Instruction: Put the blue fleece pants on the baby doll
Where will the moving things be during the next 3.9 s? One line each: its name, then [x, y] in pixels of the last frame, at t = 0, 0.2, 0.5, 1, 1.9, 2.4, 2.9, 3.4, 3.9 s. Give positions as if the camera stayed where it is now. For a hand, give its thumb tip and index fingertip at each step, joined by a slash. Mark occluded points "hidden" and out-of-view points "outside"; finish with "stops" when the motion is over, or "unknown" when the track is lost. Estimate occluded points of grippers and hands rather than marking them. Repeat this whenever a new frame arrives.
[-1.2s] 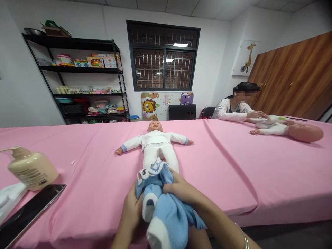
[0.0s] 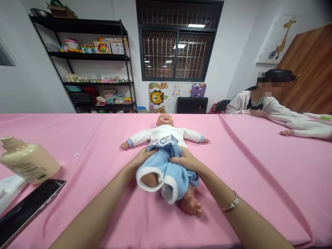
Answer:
blue fleece pants: [166, 169] [168, 170] [174, 166] [173, 162] [169, 161] [170, 156] [158, 174] [162, 185] [169, 184]
left hand: [159, 149]/[161, 148] [162, 146]/[162, 144] [168, 160]/[166, 145] [161, 144]/[159, 140] [164, 145]/[165, 151] [157, 153]/[158, 156] [155, 142]/[152, 145] [168, 163]/[168, 137] [174, 163]/[177, 145]
right hand: [169, 159]/[165, 149] [170, 161]/[166, 148] [173, 156]/[171, 146] [173, 156]/[171, 147] [170, 157]/[167, 144] [188, 139]/[186, 141] [173, 152]/[169, 146] [169, 172]/[159, 153] [186, 142]/[173, 150]

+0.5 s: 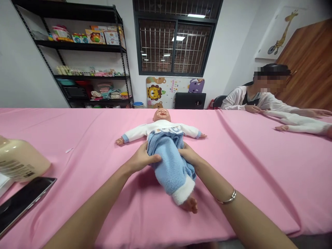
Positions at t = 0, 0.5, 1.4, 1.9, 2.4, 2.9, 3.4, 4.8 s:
blue fleece pants: [170, 163] [169, 159] [165, 158] [166, 152] [153, 171] [157, 183] [164, 182] [163, 191]
left hand: [164, 157]/[162, 141] [157, 141]/[155, 137] [159, 141]/[161, 148] [152, 150]/[153, 153] [150, 138]/[147, 141] [164, 160]/[163, 133] [169, 160]/[173, 142] [175, 172]/[184, 174]
right hand: [169, 153]/[167, 143] [169, 153]/[168, 144] [166, 154]/[163, 141] [185, 135]/[183, 138] [169, 149]/[165, 142] [165, 169]/[154, 150] [182, 138]/[169, 147] [181, 136]/[179, 125]

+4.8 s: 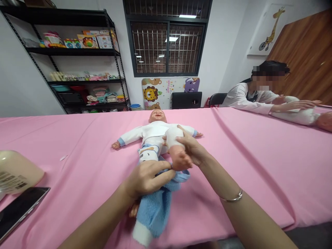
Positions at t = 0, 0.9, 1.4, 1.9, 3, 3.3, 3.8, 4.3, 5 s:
blue fleece pants: [156, 194] [160, 167] [162, 164] [168, 162] [172, 162] [168, 164] [166, 158] [162, 171] [162, 166]
left hand: [168, 174]/[177, 175] [160, 141]/[158, 142] [159, 143]/[159, 142] [165, 145]/[168, 141] [172, 163]/[174, 139] [161, 154]/[168, 155] [144, 135]/[141, 134] [146, 143]/[147, 145] [141, 146]/[144, 143]
right hand: [173, 137]/[173, 126] [168, 150]/[159, 139] [171, 148]/[169, 141] unknown

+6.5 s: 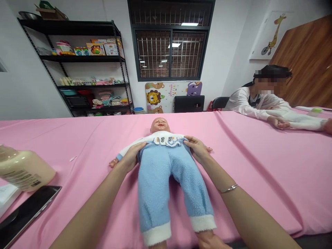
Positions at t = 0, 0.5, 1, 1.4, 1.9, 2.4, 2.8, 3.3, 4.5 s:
left hand: [148, 144]/[150, 144] [139, 146]/[142, 147] [139, 141]/[141, 136] [141, 140]/[144, 136] [146, 143]/[147, 142] [142, 143]/[137, 143] [149, 146]/[149, 144] [144, 142]/[144, 141] [149, 147]/[148, 144]

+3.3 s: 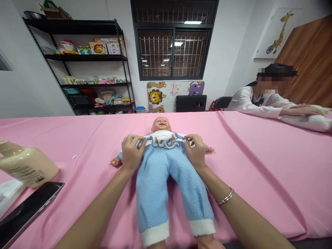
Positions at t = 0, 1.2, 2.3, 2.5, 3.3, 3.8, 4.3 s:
left hand: [145, 140]/[145, 140] [150, 146]/[149, 143] [145, 142]/[146, 139] [147, 142]/[147, 139] [152, 144]/[150, 139] [151, 145]/[149, 139] [154, 147]/[150, 143]
right hand: [189, 142]/[185, 139] [185, 144]/[181, 142] [179, 143]/[180, 141] [178, 145]/[178, 142] [183, 137]/[185, 139] [183, 142]/[183, 142] [181, 140]/[183, 135]

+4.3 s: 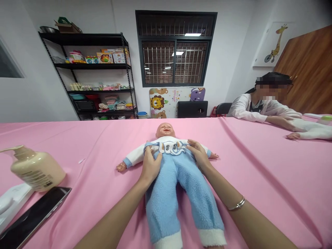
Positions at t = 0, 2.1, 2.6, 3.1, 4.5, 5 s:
blue fleece pants: [176, 182] [172, 185] [169, 180] [174, 181] [172, 180] [173, 179]
left hand: [160, 153]/[156, 148] [161, 153]/[159, 150] [123, 139]/[122, 143] unknown
right hand: [187, 145]/[188, 141] [140, 139]/[147, 137] [154, 129]/[156, 133] [178, 139]/[183, 130] [194, 162]/[190, 160] [189, 163]/[188, 161]

